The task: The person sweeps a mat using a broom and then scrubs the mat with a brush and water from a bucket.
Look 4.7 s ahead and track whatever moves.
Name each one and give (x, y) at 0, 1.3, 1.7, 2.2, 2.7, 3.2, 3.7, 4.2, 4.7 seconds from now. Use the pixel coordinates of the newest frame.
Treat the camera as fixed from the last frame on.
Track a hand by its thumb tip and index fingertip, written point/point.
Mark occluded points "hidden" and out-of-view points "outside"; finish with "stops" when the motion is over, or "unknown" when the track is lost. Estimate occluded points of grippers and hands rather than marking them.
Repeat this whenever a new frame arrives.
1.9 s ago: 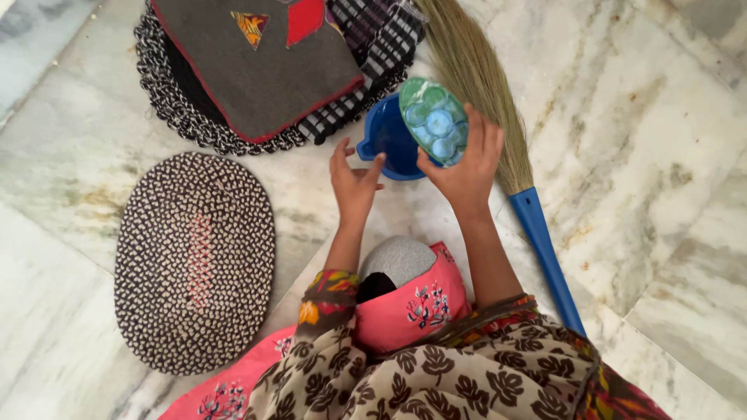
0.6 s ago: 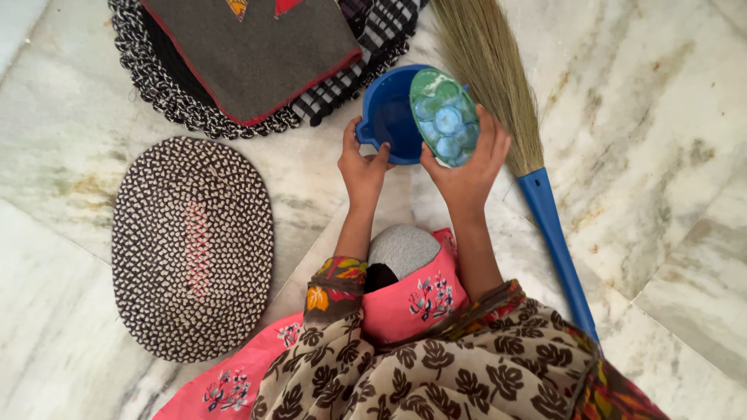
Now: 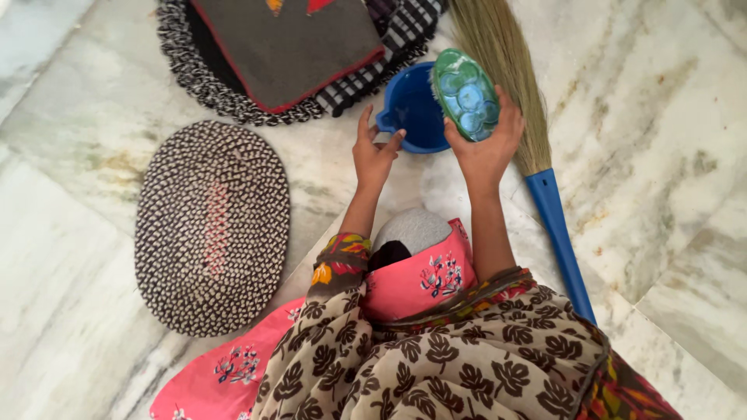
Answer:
green and blue scrub brush: (466, 94) (240, 153) (227, 189) (224, 189) (224, 189) (224, 189) (211, 193) (200, 233) (195, 243)
left hand: (403, 133)/(367, 106) (286, 233)/(240, 213) (275, 231)/(231, 211) outside/(69, 412) outside (115, 228)/(116, 225) (224, 262)/(172, 226) (243, 273)/(192, 233) (238, 285)/(176, 237)
right hand: (448, 121)/(497, 87) (244, 177)/(254, 143) (235, 215)/(238, 173) (226, 68)/(241, 75) (232, 141)/(238, 124) outside (224, 212)/(202, 167) (218, 248)/(189, 210) (214, 258)/(184, 220)

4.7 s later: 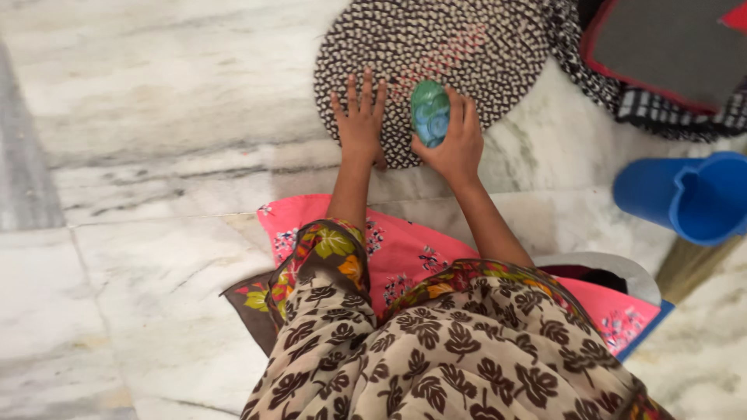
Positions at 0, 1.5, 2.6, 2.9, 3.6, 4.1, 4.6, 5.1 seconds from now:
green and blue scrub brush: (431, 113) (409, 138) (396, 139) (476, 101) (416, 104) (429, 102) (454, 71) (431, 65)
left hand: (378, 168)/(381, 82) (372, 153)/(354, 73) (365, 147)/(336, 73) (367, 150)/(325, 81) (354, 141)/(322, 80) (359, 144)/(321, 81) (364, 140)/(321, 82) (367, 141)/(319, 78)
right hand: (416, 137)/(449, 88) (401, 159)/(427, 116) (397, 157)/(421, 111) (459, 119)/(500, 81) (402, 129)/(435, 82) (416, 124)/(445, 82) (438, 99)/(469, 51) (415, 90)/(440, 40)

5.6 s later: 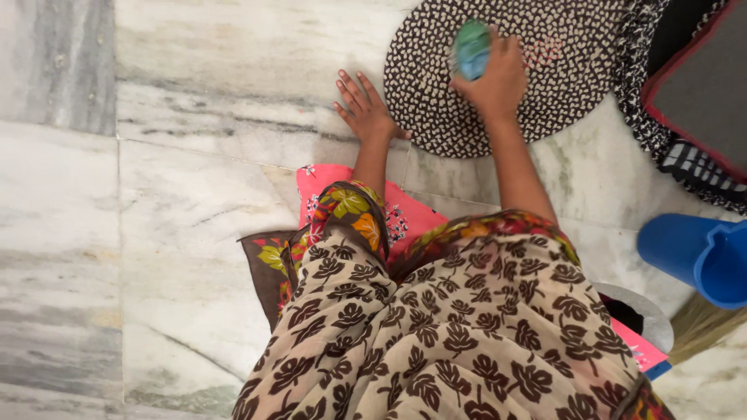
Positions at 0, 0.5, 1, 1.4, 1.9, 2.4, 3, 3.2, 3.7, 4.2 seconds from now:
green and blue scrub brush: (473, 51) (409, 89) (405, 87) (408, 76) (411, 44) (453, 21) (503, 61) (454, 82) (502, 81) (529, 99)
left hand: (410, 138)/(354, 76) (395, 125)/(343, 65) (398, 113)/(349, 66) (390, 106)/(342, 61) (412, 128)/(349, 74) (414, 128)/(365, 66) (410, 125)/(373, 61) (404, 122)/(376, 58) (400, 105)/(386, 57) (429, 34)/outside
right hand: (454, 80)/(496, 27) (418, 115)/(409, 61) (421, 117)/(401, 66) (414, 103)/(409, 49) (408, 71)/(425, 15) (438, 50)/outside (486, 83)/(528, 45) (444, 103)/(481, 58) (476, 99)/(528, 59) (380, 190)/(387, 183)

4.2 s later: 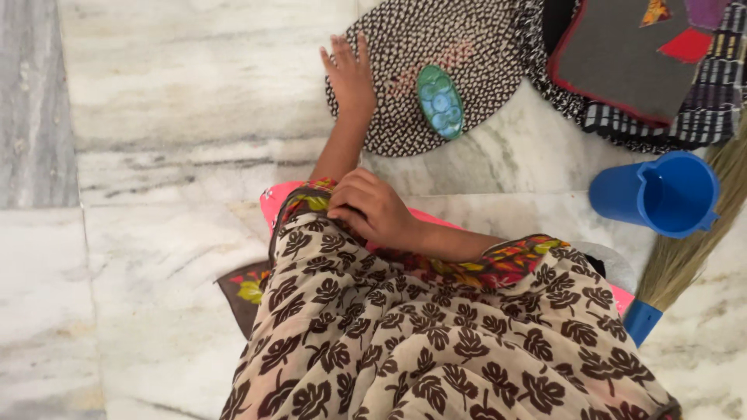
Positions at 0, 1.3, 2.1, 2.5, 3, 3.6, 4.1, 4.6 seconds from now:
green and blue scrub brush: (440, 102) (440, 102) (414, 124) (482, 83) (441, 131) (482, 101) (458, 105) (443, 109)
left hand: (360, 66)/(358, 29) (397, 127)/(391, 125) (383, 166)/(372, 88) (384, 168)/(373, 90) (398, 168)/(367, 90) stops
right hand: (330, 214)/(336, 205) (435, 99)/(449, 76) (408, 158)/(418, 96) (462, 109)/(498, 64) (430, 161)/(448, 113) (461, 129)/(497, 86) (444, 131)/(477, 86) (430, 139)/(456, 93)

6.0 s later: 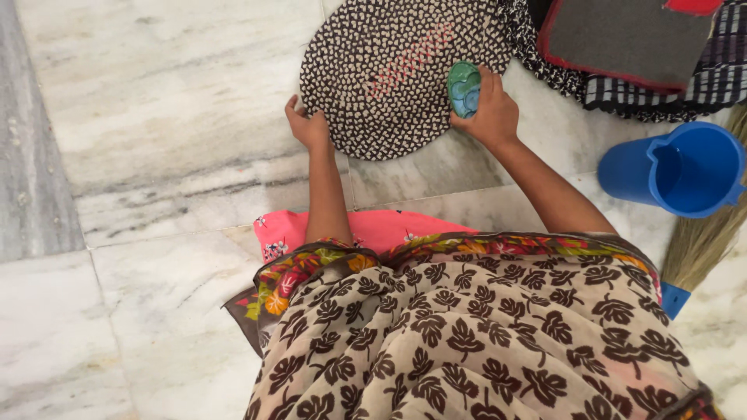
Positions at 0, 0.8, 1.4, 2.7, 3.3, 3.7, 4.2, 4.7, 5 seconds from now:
green and blue scrub brush: (465, 90) (414, 122) (421, 115) (486, 67) (502, 62) (425, 108) (405, 122) (413, 113) (471, 66)
oval braided mat with red center stripe: (407, 61) (391, 57) stops
left hand: (319, 114)/(295, 96) (377, 125)/(375, 93) (391, 140)/(374, 89) (384, 155)/(374, 92) (385, 153)/(370, 91) (387, 154)/(367, 84) (388, 150)/(370, 84) (393, 149)/(368, 82) (398, 154)/(366, 81)
right hand: (453, 114)/(482, 66) (415, 148)/(426, 95) (420, 140)/(436, 89) (467, 93)/(502, 43) (477, 87)/(522, 38) (420, 135)/(436, 84) (411, 146)/(424, 92) (414, 139)/(432, 84) (456, 96)/(490, 43)

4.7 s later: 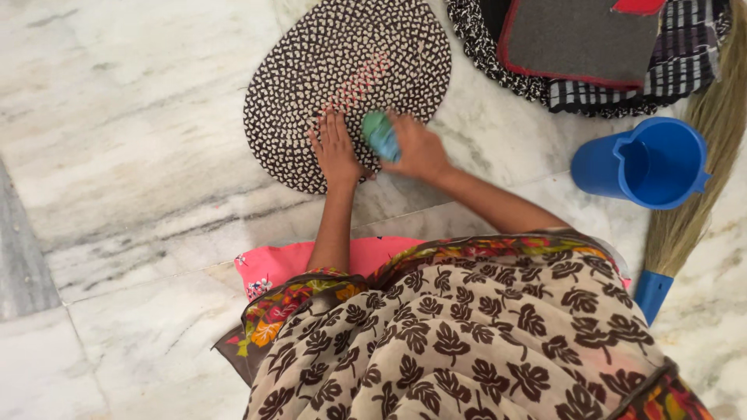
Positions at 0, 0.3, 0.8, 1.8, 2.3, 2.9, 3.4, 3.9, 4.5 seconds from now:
green and blue scrub brush: (382, 136) (431, 88) (422, 89) (396, 114) (428, 77) (417, 103) (425, 76) (349, 150) (355, 148)
left hand: (369, 172)/(336, 112) (374, 176)/(334, 111) (375, 177)/(329, 112) (377, 175)/(338, 112) (379, 176)/(339, 114) (379, 175)/(339, 113) (360, 165)/(324, 106) (311, 146)/(288, 121) (314, 141)/(288, 117)
right hand: (386, 161)/(396, 108) (422, 116)/(446, 65) (418, 118)/(436, 66) (396, 146)/(407, 94) (424, 107)/(445, 52) (412, 130)/(429, 77) (420, 104)/(438, 53) (356, 176)/(350, 123) (366, 170)/(362, 114)

